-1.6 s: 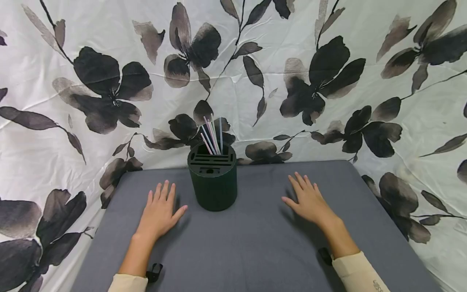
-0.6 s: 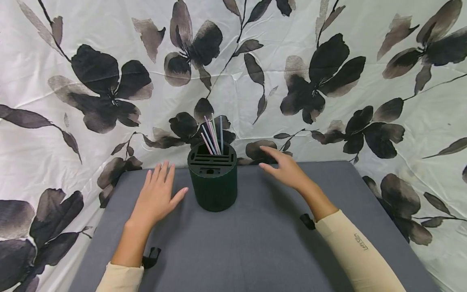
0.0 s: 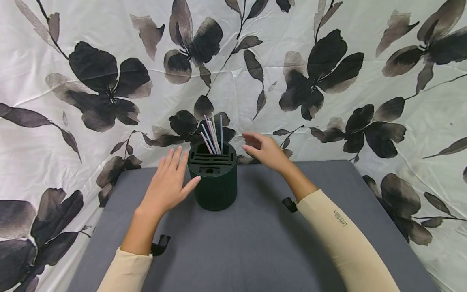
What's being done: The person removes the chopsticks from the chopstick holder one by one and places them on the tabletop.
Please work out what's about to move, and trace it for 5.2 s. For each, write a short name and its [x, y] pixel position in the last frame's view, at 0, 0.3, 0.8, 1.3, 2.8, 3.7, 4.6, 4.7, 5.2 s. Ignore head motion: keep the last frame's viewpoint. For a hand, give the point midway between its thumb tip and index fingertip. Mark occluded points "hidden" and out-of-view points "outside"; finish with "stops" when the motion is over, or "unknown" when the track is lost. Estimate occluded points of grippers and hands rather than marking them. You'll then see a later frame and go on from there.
light blue chopstick: [222, 138] [222, 138] [222, 138] [222, 135] [262, 104] [267, 156] [260, 190] [260, 191] [261, 199]
left hand: [198, 165] [205, 160] [211, 155] [210, 155] [206, 158] [206, 157] unknown
right hand: [247, 141] [242, 133] [232, 129] [226, 133] [272, 92] [274, 142] [264, 176] [263, 178] [264, 186]

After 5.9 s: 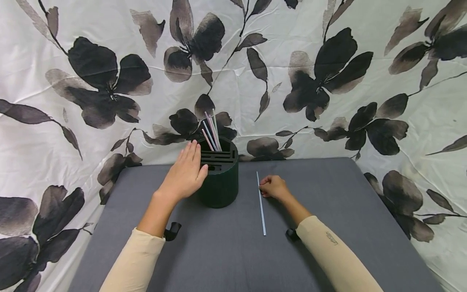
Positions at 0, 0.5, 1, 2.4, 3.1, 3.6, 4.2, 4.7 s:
light blue chopstick: [261, 203] [253, 220] stops
right hand: [266, 187] [265, 177] [253, 155] [213, 144] [213, 146] [213, 147] [213, 145] [220, 134]

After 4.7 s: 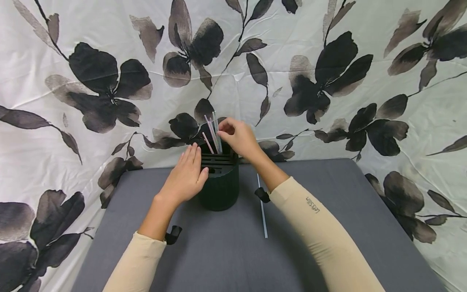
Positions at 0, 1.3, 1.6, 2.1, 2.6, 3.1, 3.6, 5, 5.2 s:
light blue chopstick: [218, 138] [268, 117] [275, 136] [275, 175] [275, 193] [272, 208] stops
right hand: [223, 131] [280, 104] [284, 123] [283, 158] [279, 175] [277, 189] [276, 192] [272, 175] [266, 165]

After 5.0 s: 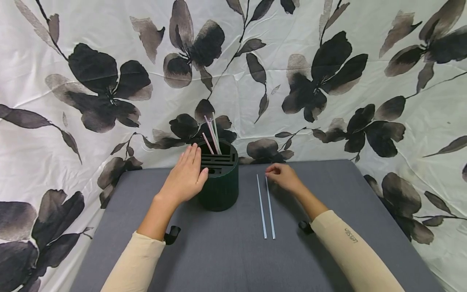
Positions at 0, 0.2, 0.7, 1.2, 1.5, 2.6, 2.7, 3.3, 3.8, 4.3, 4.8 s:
pale green chopstick: [217, 136] [217, 136] [217, 136] [217, 136] [218, 136] [223, 134] [225, 130] [248, 101] [267, 121] [284, 153] [284, 179]
right hand: [271, 174] [266, 164] [247, 138] [228, 129] [223, 130] [232, 112] [234, 109] [258, 86] [281, 99] [291, 136] [289, 161]

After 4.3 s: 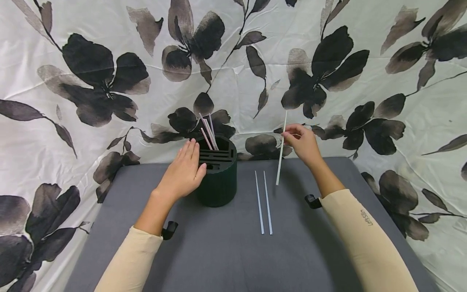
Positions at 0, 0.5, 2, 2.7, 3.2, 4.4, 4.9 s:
pale green chopstick: [282, 148] [282, 173] [279, 197] [284, 202] stops
right hand: [289, 131] [286, 156] [280, 180] [283, 182] [278, 167] [228, 136] [218, 138]

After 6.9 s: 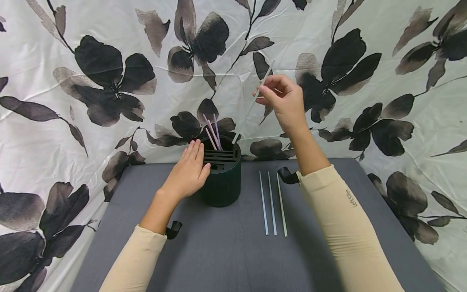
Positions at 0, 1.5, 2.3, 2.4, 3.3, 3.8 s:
pale green chopstick: [254, 101] [296, 177] [295, 203] [295, 206] stops
right hand: [266, 86] [301, 158] [299, 184] [299, 187] [295, 188] [295, 189]

